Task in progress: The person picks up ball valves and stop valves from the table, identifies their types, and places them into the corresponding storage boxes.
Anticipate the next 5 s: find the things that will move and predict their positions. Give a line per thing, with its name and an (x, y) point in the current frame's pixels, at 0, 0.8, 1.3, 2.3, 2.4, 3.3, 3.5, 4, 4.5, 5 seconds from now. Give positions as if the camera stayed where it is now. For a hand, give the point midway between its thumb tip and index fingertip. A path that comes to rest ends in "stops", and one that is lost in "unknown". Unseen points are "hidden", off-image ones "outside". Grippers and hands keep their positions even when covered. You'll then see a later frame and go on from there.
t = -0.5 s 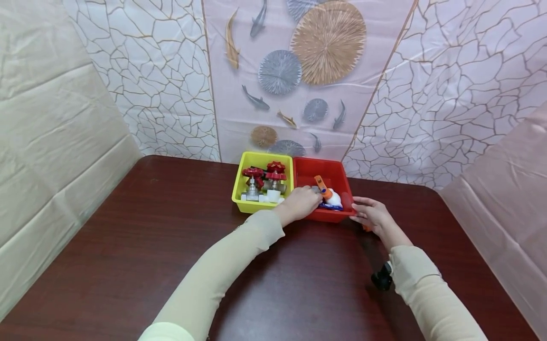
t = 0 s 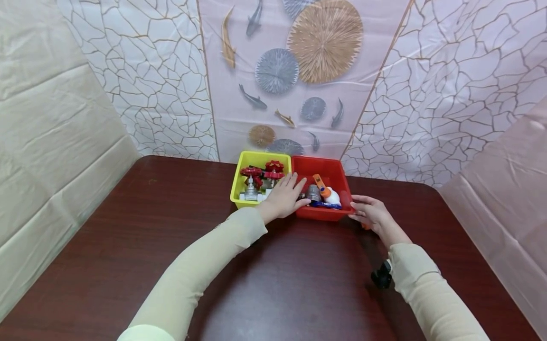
right hand: (354, 198) (355, 199) (356, 199) (362, 202) (361, 203) (365, 217) (365, 219) stops

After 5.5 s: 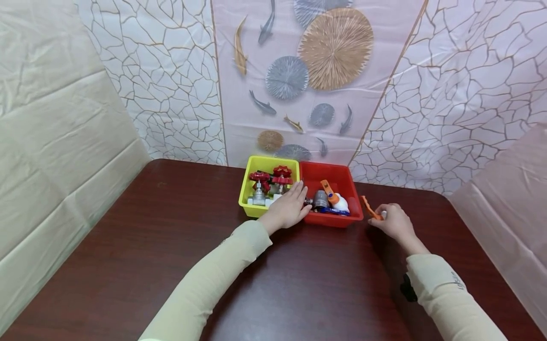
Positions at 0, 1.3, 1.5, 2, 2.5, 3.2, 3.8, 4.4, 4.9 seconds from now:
white ball valve with orange lever: (379, 217) (365, 178) (357, 176) (335, 181) (326, 187) (329, 184) (325, 177) (319, 182) (319, 183)
right hand: (377, 218) (364, 182) (357, 180) (337, 184) (329, 190) (330, 188) (331, 183) (323, 185) (322, 183)

